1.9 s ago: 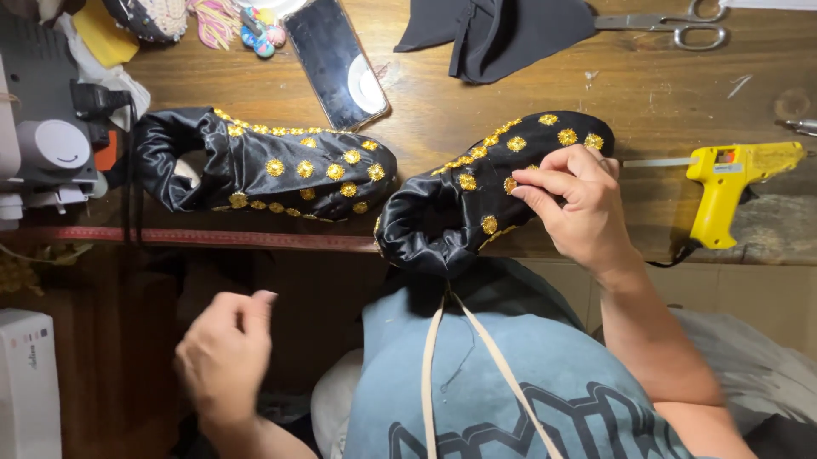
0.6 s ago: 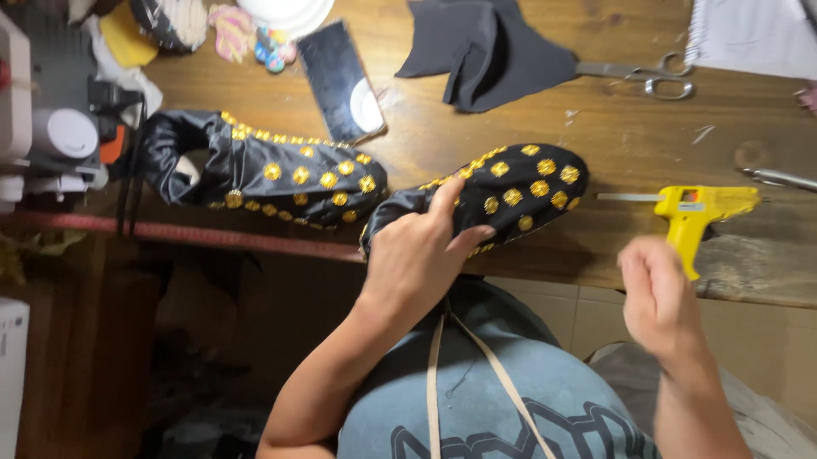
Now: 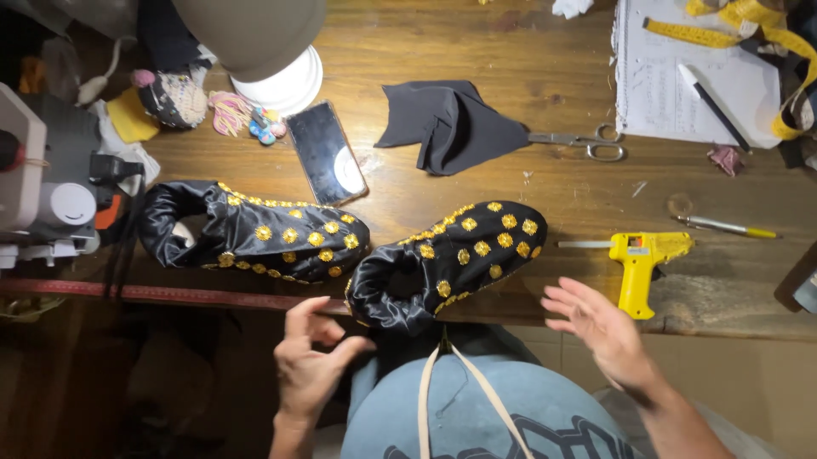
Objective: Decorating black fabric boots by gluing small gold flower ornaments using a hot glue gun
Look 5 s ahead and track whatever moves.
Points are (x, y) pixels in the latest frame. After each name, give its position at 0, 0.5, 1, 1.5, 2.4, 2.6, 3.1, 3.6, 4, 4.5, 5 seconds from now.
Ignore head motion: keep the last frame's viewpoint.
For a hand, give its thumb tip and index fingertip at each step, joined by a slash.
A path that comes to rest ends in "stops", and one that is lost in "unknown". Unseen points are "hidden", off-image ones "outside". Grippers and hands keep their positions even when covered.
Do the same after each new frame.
black boot with gold ornaments: (447, 260) (449, 254) (490, 99) outside outside stops
black boot with gold ornaments: (255, 233) (255, 233) (255, 233) (255, 233) (266, 233) (271, 237) (439, 163) (418, 64) (401, 49) (399, 74) (399, 79)
black fabric scrap: (447, 125) (447, 125) (447, 125) (447, 125) (648, 42) (649, 103) stops
left hand: (370, 343)/(328, 299) (401, 323)/(361, 274) (407, 125)/(397, 58) (396, 141)/(380, 101) (262, 228)/(223, 241) (257, 225)/(234, 234) (422, 130)/(404, 114) (414, 3)/outside (438, 146)/(424, 105) (671, 443)/(686, 433) (638, 454)/(653, 437)
right hand: (572, 321)/(560, 291) (573, 217)/(536, 232) (568, 102)/(547, 116) outside/(462, 2) (660, 61)/(663, 27) (638, 128)/(647, 89) (499, 252)/(507, 194) (443, 145)/(478, 114) (426, 154)/(464, 85) (419, 181)/(448, 148) (400, 176)/(411, 161)

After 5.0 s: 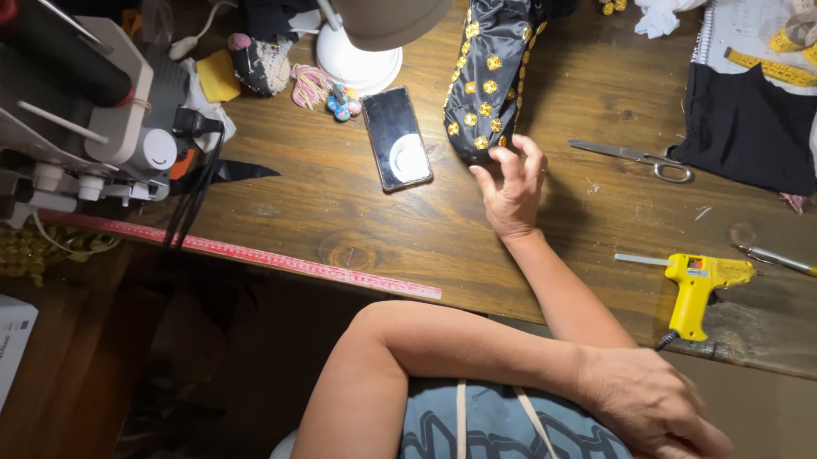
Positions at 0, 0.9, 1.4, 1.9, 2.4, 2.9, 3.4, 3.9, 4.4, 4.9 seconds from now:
black boot with gold ornaments: (490, 70) (493, 65) (494, 66) (490, 70) (517, 106) (434, 239) (431, 248) (428, 251) (442, 256) (433, 251)
yellow hot glue gun: (700, 282) (700, 282) (700, 282) (700, 282) (700, 282) (700, 282) (700, 282) (700, 282) (713, 273) (550, 303)
left hand: outside/(712, 452) (494, 144)/(474, 128) (485, 129)/(475, 137) (451, 105)/(447, 113) (503, 113)/(483, 76) (453, 273)/(422, 267) (471, 237)/(452, 239) (485, 248)/(479, 232) (501, 227)/(477, 227) (503, 227)/(489, 224)
right hand: (474, 164)/(490, 150) (484, 166)/(499, 135) (500, 135)/(512, 126) (540, 122)/(544, 115) (554, 180)/(578, 119) (519, 242)/(493, 194) (506, 232)/(505, 229) (515, 229)/(513, 228) (683, 295)/(753, 288) (528, 313)/(529, 307)

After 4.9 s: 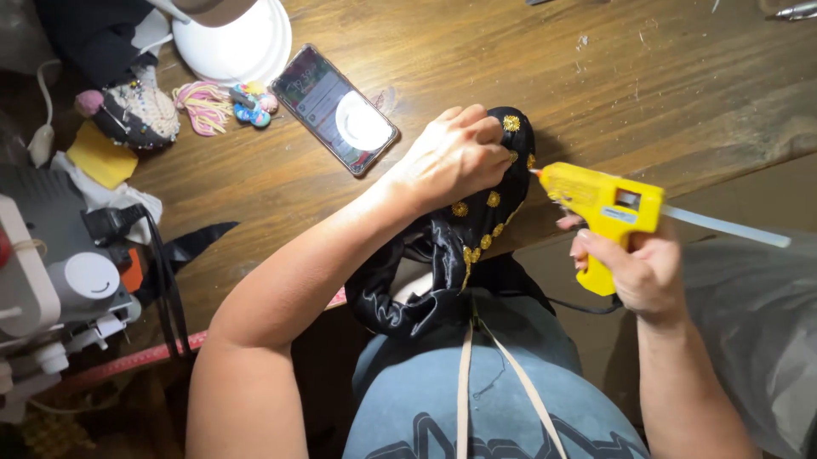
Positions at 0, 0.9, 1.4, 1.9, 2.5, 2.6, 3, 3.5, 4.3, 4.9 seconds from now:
yellow hot glue gun: (606, 212) (579, 195) (579, 196) (611, 214) (746, 132) (729, 101) (698, 89) stops
left hand: (510, 156)/(491, 160) (499, 152)/(509, 151) (502, 162)/(511, 156) (493, 159)/(491, 166) (519, 139)/(497, 90) (514, 152)/(496, 95) (506, 161)/(491, 116) (502, 161)/(497, 96) outside/(16, 405) (199, 313)/(189, 304)
right hand: (587, 236)/(583, 227) (556, 211)/(554, 201) (560, 214)/(555, 196) (613, 229)/(591, 206) (714, 151)/(778, 137) (693, 132)/(771, 95) (671, 133)/(743, 94) (546, 170)/(554, 160) (502, 150)/(496, 137) (742, 129)/(753, 120)

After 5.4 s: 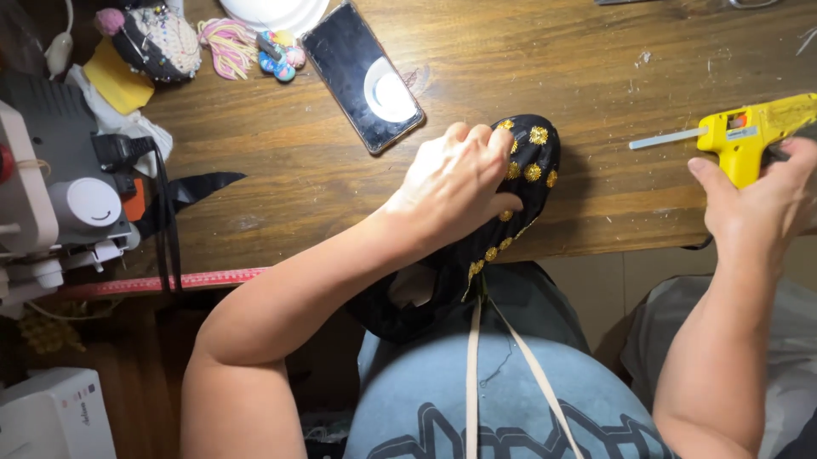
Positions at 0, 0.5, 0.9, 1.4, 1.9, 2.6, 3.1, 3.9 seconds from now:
yellow hot glue gun: (749, 135) (607, 228) (603, 221) (609, 249) (589, 230) (587, 236) (631, 252) (752, 277)
left hand: (520, 210)/(491, 164) (495, 162)/(491, 166) (508, 175)/(504, 169) (520, 183)/(502, 184) (510, 182)/(523, 183) (502, 188)/(522, 184) (502, 189)/(522, 188) (488, 187)/(509, 195)
right hand: (692, 169)/(780, 151) (592, 260)/(580, 234) (594, 254)/(570, 235) (593, 280)/(572, 257) (573, 260)/(555, 254) (569, 265)/(554, 263) (601, 276)/(596, 250) (711, 281)/(694, 284)

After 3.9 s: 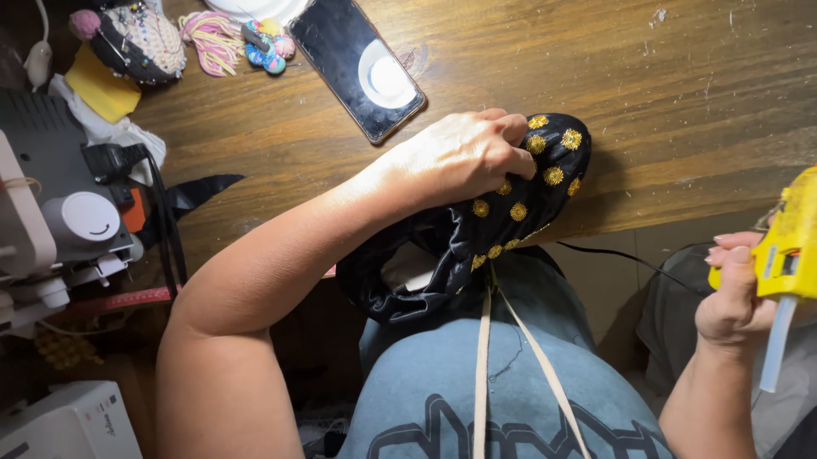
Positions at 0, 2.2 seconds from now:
black boot with gold ornaments: (466, 217) (446, 203)
yellow hot glue gun: (789, 245) (736, 65)
left hand: (500, 170)/(523, 176) outside
right hand: (741, 252)/(722, 255) (763, 100)/(814, 53)

